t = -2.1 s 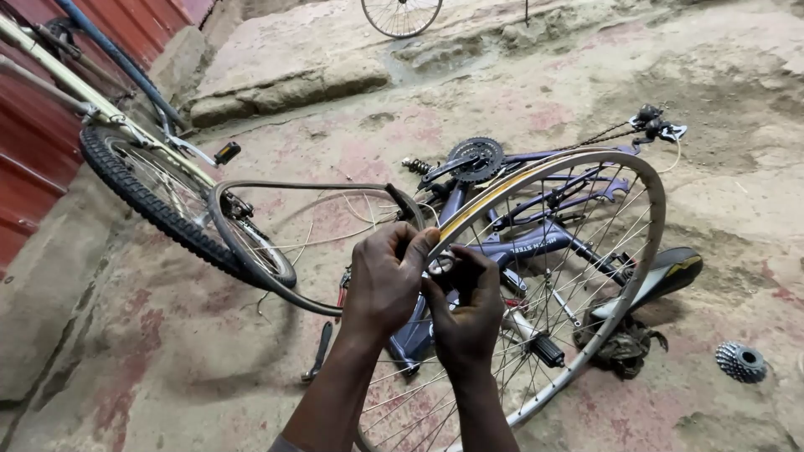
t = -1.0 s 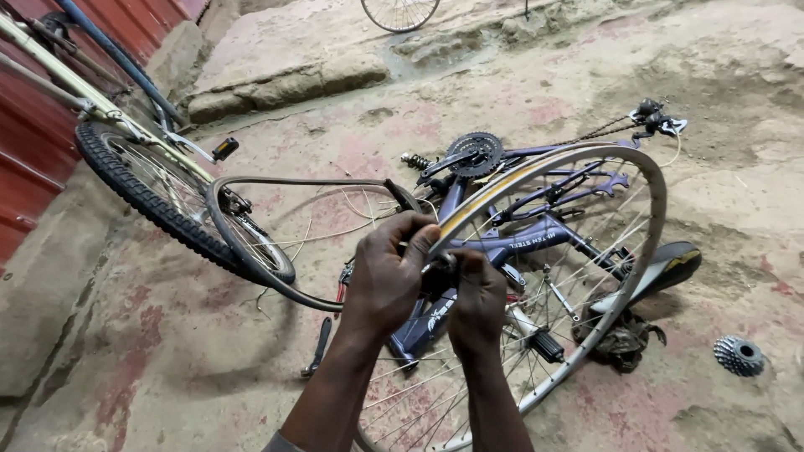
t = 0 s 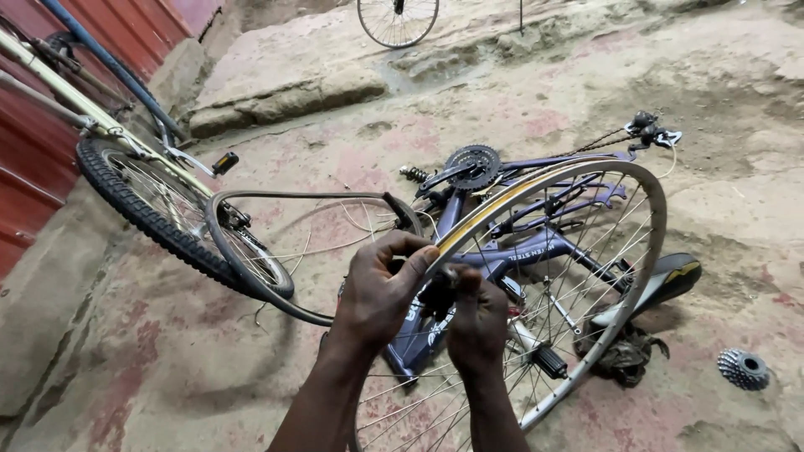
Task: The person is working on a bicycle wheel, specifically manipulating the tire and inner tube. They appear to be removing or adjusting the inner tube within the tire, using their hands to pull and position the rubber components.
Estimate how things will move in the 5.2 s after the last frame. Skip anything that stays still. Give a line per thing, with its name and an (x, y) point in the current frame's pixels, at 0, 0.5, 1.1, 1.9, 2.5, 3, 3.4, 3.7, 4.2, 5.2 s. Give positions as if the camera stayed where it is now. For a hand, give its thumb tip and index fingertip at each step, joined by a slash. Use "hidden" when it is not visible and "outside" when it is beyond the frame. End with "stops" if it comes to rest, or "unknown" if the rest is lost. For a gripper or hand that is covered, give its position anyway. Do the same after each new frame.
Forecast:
silver spoked bicycle wheel without tire: (513, 325) (514, 324) (512, 326) (515, 327) (513, 323) (512, 327) (514, 328) (509, 335) (496, 336) (501, 351)
left hand: (433, 257)/(438, 257) (435, 249)/(433, 267) (437, 255)/(445, 241) (440, 253)/(439, 271) (441, 248)/(432, 270) (435, 254)/(439, 266) (437, 251)/(429, 264) (441, 254)/(439, 253) (433, 240)/(436, 257) (438, 237)/(436, 258)
right hand: (472, 275)/(433, 274) (435, 287)/(454, 257) (459, 260)/(431, 290) (480, 287)/(454, 280) (459, 274)/(466, 254) (421, 294)/(425, 282) (444, 284)/(448, 264) (460, 270)/(458, 263) (448, 277)/(426, 303) (462, 276)/(433, 296)

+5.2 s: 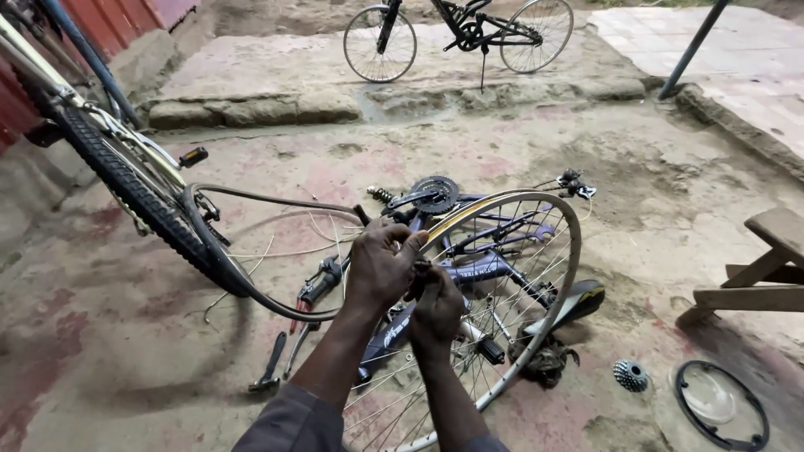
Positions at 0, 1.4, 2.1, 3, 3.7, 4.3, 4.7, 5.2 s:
right hand: (434, 266)/(409, 282) (405, 274)/(409, 258) (424, 263)/(408, 266) (402, 275)/(411, 262) (398, 280)/(423, 251) (402, 276)/(415, 248) (403, 270)/(409, 253) (419, 265)/(393, 277)

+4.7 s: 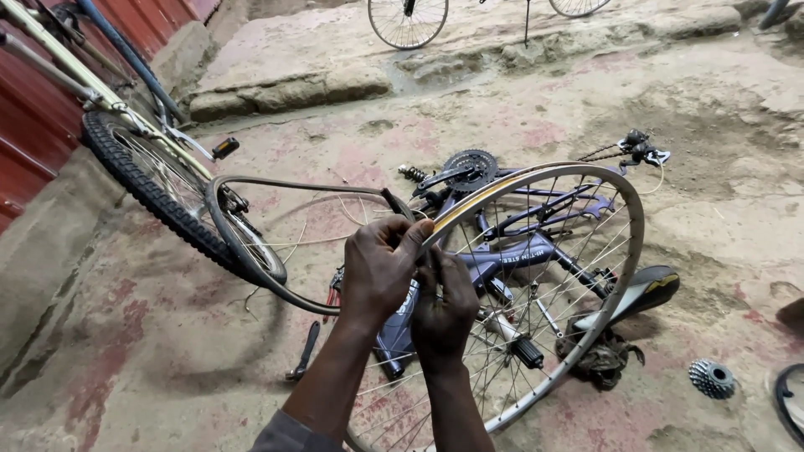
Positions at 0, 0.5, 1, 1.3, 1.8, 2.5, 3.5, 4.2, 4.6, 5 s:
small round metal spoke wrench: (426, 257) (433, 263) (431, 262) (434, 260) (432, 265) (438, 264) stops
left hand: (428, 222)/(429, 247) (438, 225)/(443, 248) (435, 227)/(441, 250) (434, 227)/(440, 248) (432, 225)/(432, 250) (438, 228)/(443, 248) (432, 229)/(424, 257) (445, 230)/(442, 242) stops
right hand: (416, 267)/(425, 245) (438, 259)/(409, 273) (442, 263)/(409, 285) (449, 255)/(413, 280) (418, 276)/(439, 245) (457, 255)/(433, 266) (418, 283)/(456, 257) (456, 251)/(461, 255) (419, 275)/(438, 256) (432, 273)/(450, 257)

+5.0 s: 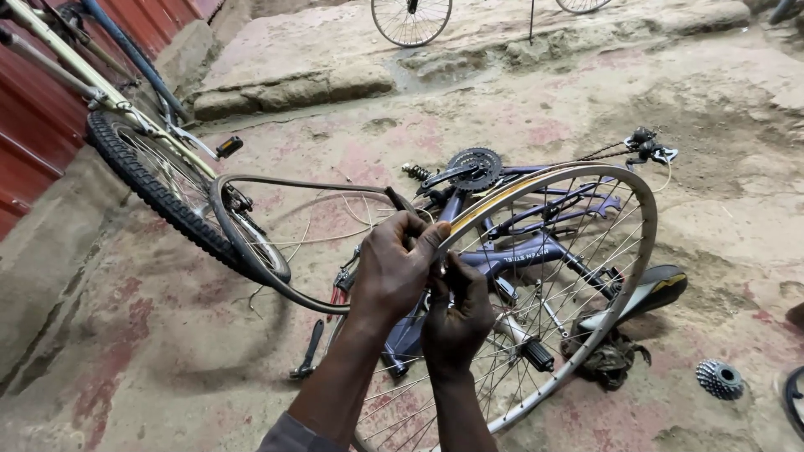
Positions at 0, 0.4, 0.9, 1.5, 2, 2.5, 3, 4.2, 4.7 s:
left hand: (442, 227)/(431, 244) (448, 226)/(433, 227) (440, 225)/(438, 237) (454, 225)/(427, 228) (443, 226)/(447, 227) (447, 227)/(446, 240) (443, 228)/(441, 246) (455, 231)/(461, 238) (452, 227)/(430, 238)
right hand: (435, 272)/(453, 256) (449, 249)/(452, 252) (425, 273)/(459, 249) (464, 260)/(451, 258) (452, 249)/(431, 269) (442, 264)/(452, 254) (461, 258)/(461, 257) (447, 247)/(429, 273) (431, 276)/(460, 247)

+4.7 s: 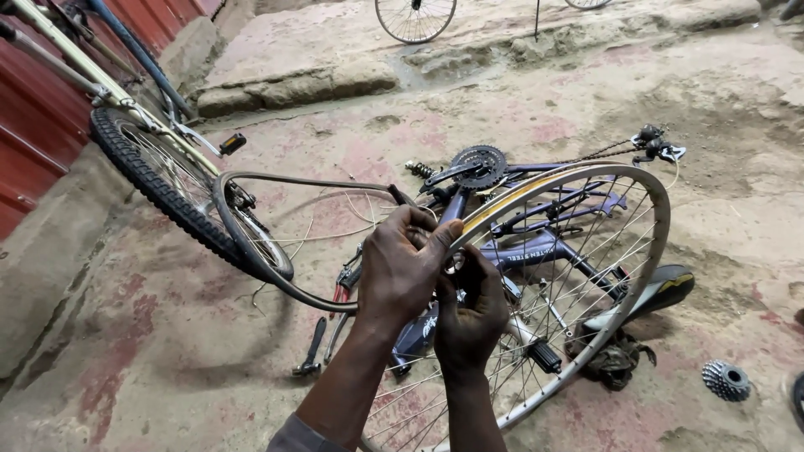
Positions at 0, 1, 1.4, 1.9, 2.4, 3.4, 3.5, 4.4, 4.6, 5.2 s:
small round metal spoke wrench: (455, 262) (451, 260) (451, 262) (447, 259) (447, 261) (499, 250) (510, 250) (497, 255) (495, 254) (469, 258)
left hand: (458, 227)/(435, 238) (456, 229)/(460, 231) (455, 229)/(454, 251) (450, 224)/(444, 244) (449, 227)/(453, 241) (463, 230)/(467, 207) (475, 259)/(484, 249) (490, 284)/(491, 266) (476, 281)/(488, 269) (441, 229)/(453, 214)
right hand: (436, 276)/(465, 248) (445, 238)/(438, 256) (472, 258)/(434, 276) (439, 268)/(444, 254) (458, 244)/(444, 265) (489, 267)/(517, 254) (499, 267)/(532, 252) (490, 279)/(507, 239) (475, 279)/(512, 243) (450, 273)/(477, 245)

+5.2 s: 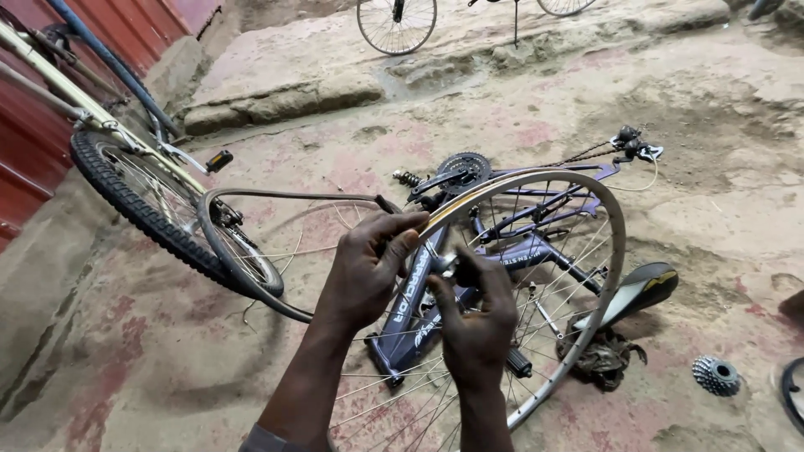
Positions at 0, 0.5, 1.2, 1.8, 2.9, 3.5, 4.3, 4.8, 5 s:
small round metal spoke wrench: (446, 264) (432, 265) (431, 256) (431, 258) (432, 268) (431, 274) hidden hidden hidden
left hand: (416, 236)/(428, 221) (422, 243)/(428, 234) (420, 242)/(429, 230) (423, 245)/(430, 232) (435, 243)/(434, 230) (430, 257)/(429, 238) (433, 244)/(429, 232) (433, 256)/(428, 236) (432, 256)/(431, 242)
right hand: (427, 279)/(454, 250) (414, 278)/(437, 244) (424, 273)/(435, 246) (428, 270)/(427, 252) (437, 257)/(425, 276) (418, 276)/(436, 258) (439, 263)/(425, 276) (436, 244)/(425, 280) (439, 256)/(438, 261)

